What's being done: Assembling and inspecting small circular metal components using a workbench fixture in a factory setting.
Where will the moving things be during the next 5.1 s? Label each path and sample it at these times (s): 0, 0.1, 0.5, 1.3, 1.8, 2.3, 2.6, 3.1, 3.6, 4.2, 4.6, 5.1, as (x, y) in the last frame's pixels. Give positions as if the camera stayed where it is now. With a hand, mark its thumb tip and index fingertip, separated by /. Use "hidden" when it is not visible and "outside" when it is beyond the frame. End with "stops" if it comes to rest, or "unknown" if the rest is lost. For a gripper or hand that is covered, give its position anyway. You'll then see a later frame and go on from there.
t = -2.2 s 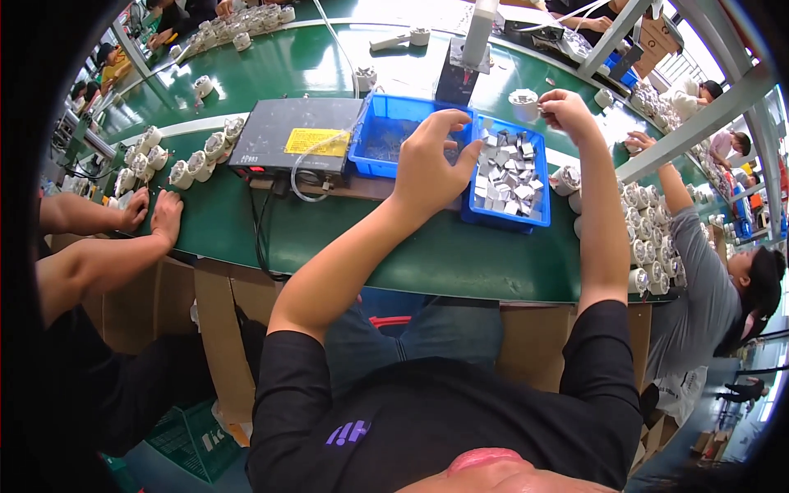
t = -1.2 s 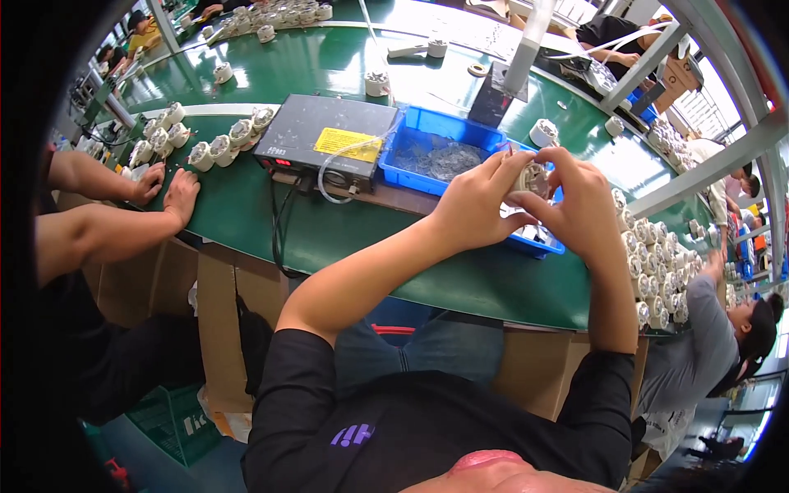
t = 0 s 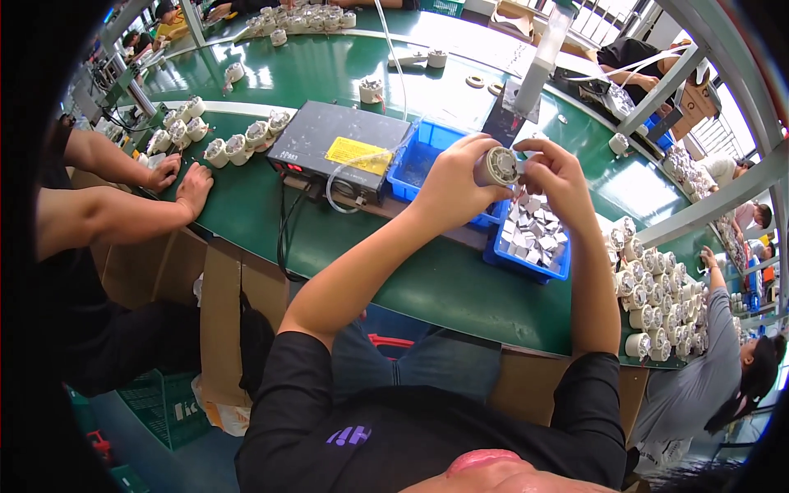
white round plastic housing: (497, 166) (497, 158) (509, 138) (488, 131) (497, 151) (527, 203) (527, 202) (535, 204) (533, 199) (520, 184) (507, 181) (510, 144)
small silver metal plate: hidden hidden hidden hidden hidden (551, 167) (528, 188) (527, 191) (522, 187) (516, 183) (505, 177) (505, 134)
left hand: (505, 192)/(502, 142) (505, 183)/(495, 134) (509, 166)/(499, 118) (492, 161)/(481, 111) (492, 171)/(489, 130) (502, 228)/(520, 181) (504, 227)/(522, 183) (500, 225)/(516, 180) (497, 220)/(514, 173) (494, 205)/(515, 163) (491, 203)/(500, 159) (509, 166)/(492, 125)
right hand: (523, 169)/(515, 158) (520, 162)/(513, 148) (535, 159)/(526, 131) (535, 158)/(511, 122) (533, 228)/(536, 215) (550, 177)/(546, 171) (530, 202)/(529, 194) (522, 194)/(527, 189) (519, 191)/(516, 176) (519, 182)/(526, 156) (509, 172)/(513, 160) (524, 161)/(518, 151)

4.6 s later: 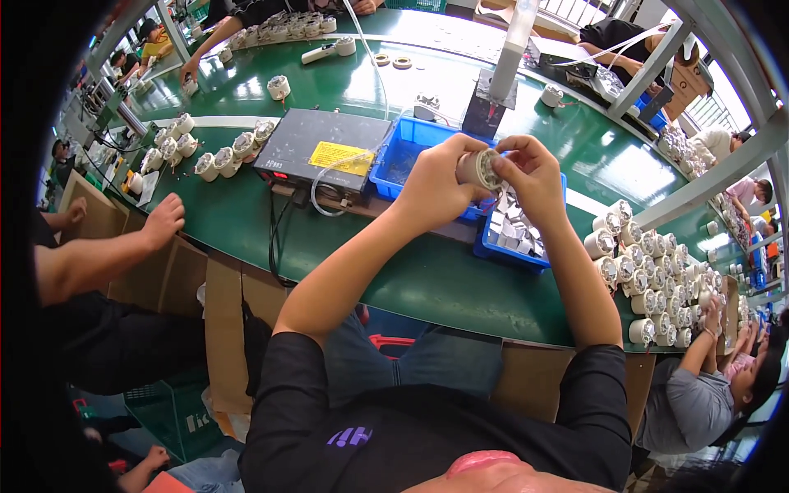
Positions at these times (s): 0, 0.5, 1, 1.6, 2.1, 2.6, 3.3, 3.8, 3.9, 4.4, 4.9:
white round plastic housing: (482, 169) (482, 130) (483, 131) (541, 140) (513, 127) stops
white round plastic housing: hidden hidden hidden hidden (612, 219) (612, 219) (588, 196) (511, 190) (508, 192) (493, 182) (482, 153)
small silver metal plate: (491, 166) (488, 122) (489, 123) hidden hidden hidden hidden hidden hidden hidden hidden
left hand: (478, 193)/(484, 148) (494, 154)/(473, 114) (495, 157)/(475, 115) (516, 206)/(521, 185) (514, 225)/(522, 221) (515, 227)/(519, 226) (516, 232)/(522, 231) (514, 211)/(514, 162) (516, 221)/(516, 166) (499, 211)/(500, 160) (489, 179)/(475, 134)
right hand: (494, 161)/(498, 148) (509, 148)/(503, 138) (508, 148)/(501, 137) (536, 137)/(528, 126) (602, 203)/(607, 190) (603, 220)/(605, 207) (590, 208)/(591, 185) (522, 219)/(514, 176) (517, 220)/(510, 180) (513, 197)/(513, 176) (513, 156)/(508, 143)

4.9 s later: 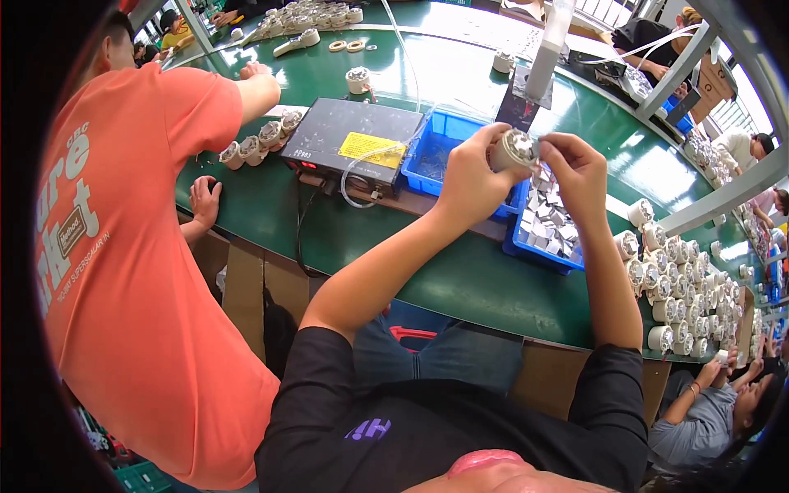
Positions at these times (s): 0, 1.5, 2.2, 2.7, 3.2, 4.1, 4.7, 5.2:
white round plastic housing: (514, 152) (498, 119) (544, 183) (539, 182) (538, 209) (524, 156) (524, 169) (523, 170)
small silver metal plate: hidden hidden hidden (556, 190) (547, 203) (531, 155) (528, 166) (521, 164)
left hand: (519, 178)/(507, 132) (506, 148)/(490, 99) (528, 214)/(538, 158) (521, 206)/(537, 155) (515, 232)/(545, 185) (512, 170)/(524, 134) (507, 172)/(523, 148) (508, 176)/(520, 147)
right hand: (544, 156)/(539, 142) (529, 162)/(531, 118) (556, 209)/(557, 201) (566, 199)/(566, 197) (549, 206)/(551, 196) (536, 168)/(538, 153) (530, 174)/(532, 166) (529, 170)/(527, 162)

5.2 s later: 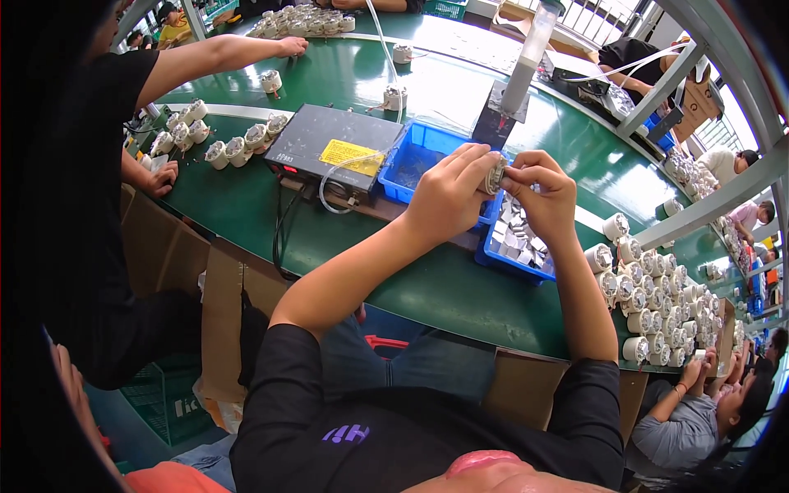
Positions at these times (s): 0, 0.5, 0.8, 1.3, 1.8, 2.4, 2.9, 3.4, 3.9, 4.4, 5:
white round plastic housing: (491, 176) (491, 144) (487, 145) (547, 145) (472, 115) stops
white round plastic housing: (615, 227) (615, 227) (615, 227) (615, 227) (615, 227) (534, 204) (500, 191) (488, 156) (493, 137) (491, 137) (476, 130)
small silver metal plate: (497, 176) (497, 136) (496, 134) hidden hidden hidden hidden hidden hidden hidden hidden
left hand: (484, 187)/(496, 159) (501, 172)/(489, 127) (499, 169)/(487, 124) (497, 185)/(479, 131) (503, 203)/(516, 183) (524, 225)/(533, 190) (509, 216)/(508, 171) (502, 186)/(488, 141) (510, 165)/(494, 119) (507, 167)/(492, 120) (498, 157)/(477, 115)
right hand: (504, 182)/(503, 174) (515, 165)/(512, 148) (516, 165)/(512, 144) (550, 147)/(542, 142) (586, 181)/(588, 181) (551, 223)/(543, 179) (523, 193)/(518, 177) (514, 168)/(512, 160) (520, 158)/(520, 129) (525, 161)/(517, 127) (529, 153)/(505, 121)

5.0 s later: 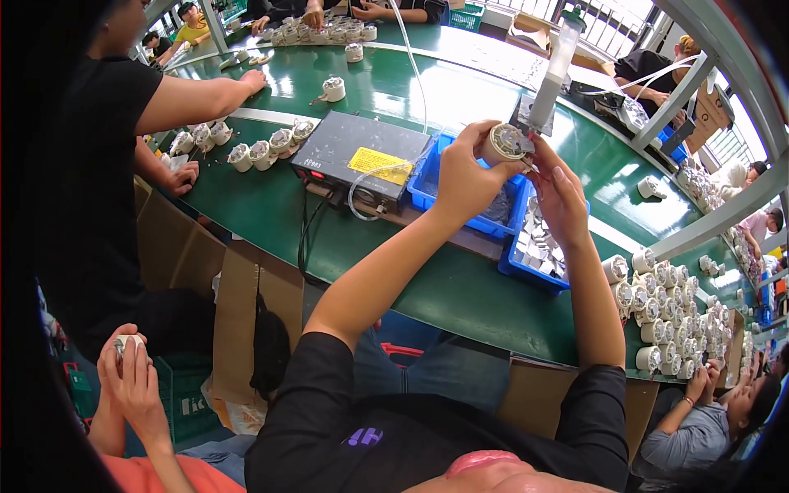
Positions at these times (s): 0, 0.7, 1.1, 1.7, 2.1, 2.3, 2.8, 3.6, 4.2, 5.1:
white round plastic housing: (503, 144) (522, 205) (525, 211) (518, 220) (512, 179) (512, 180) (511, 182) (507, 169) (514, 152) (564, 167)
small silver metal plate: hidden hidden (550, 187) (531, 212) (528, 177) (526, 179) (519, 181) (512, 162) (519, 145) hidden
left hand: (522, 171)/(502, 129) (517, 230)/(526, 182) (516, 240)/(536, 193) (508, 247)/(533, 201) (520, 215)/(516, 168) (517, 213)/(514, 172) (509, 196)/(515, 165) (517, 192)/(500, 151) (528, 177)/(508, 136) (520, 219)/(533, 200)
right hand: (552, 167)/(528, 135) (546, 239)/(548, 228) (552, 205)/(552, 193) (529, 215)/(531, 198) (532, 202)/(537, 182) (526, 197)/(535, 178) (522, 195)/(524, 183) (530, 180)/(529, 173) (538, 174)/(534, 166) (598, 208)/(602, 196)

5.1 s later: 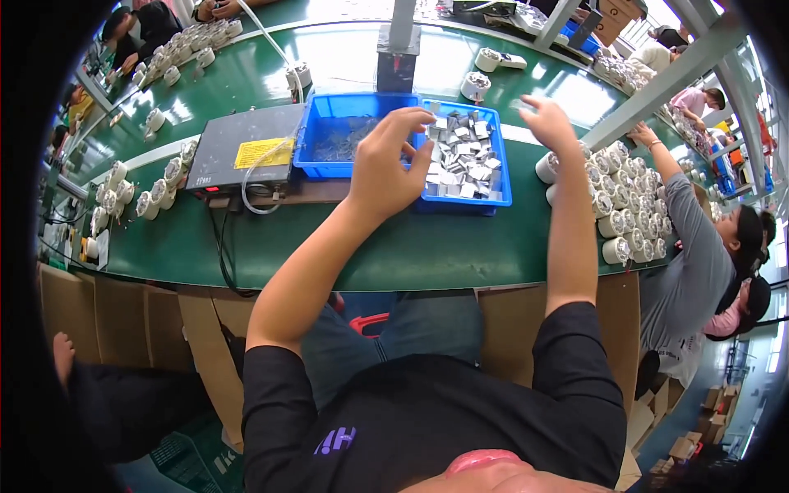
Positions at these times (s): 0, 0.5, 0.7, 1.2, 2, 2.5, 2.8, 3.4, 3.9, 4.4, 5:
white round plastic housing: (550, 166) (499, 140) (451, 144) (407, 116) (404, 86) (405, 79) (406, 78) (380, 80) (400, 112) (427, 130) (438, 147)
small silver metal plate: hidden hidden hidden hidden hidden hidden hidden hidden hidden (469, 152) (468, 118)
left hand: (430, 149)/(436, 124) (458, 160)/(463, 130) (461, 170)/(456, 122) (440, 140)/(413, 96) (428, 112)/(406, 70) (430, 104)/(405, 61) (430, 102)/(404, 58) (408, 105)/(381, 61) (414, 140)/(398, 86) (436, 159)/(429, 111) (440, 183)/(451, 123)
right hand: (521, 115)/(523, 102) (505, 146)/(511, 125) (444, 146)/(456, 131) (442, 107)/(437, 101) (435, 97)/(429, 75) (440, 102)/(433, 61) (443, 102)/(433, 59) (432, 113)/(408, 65) (469, 147)/(469, 130) (487, 162)/(486, 152) (481, 125)/(475, 120)

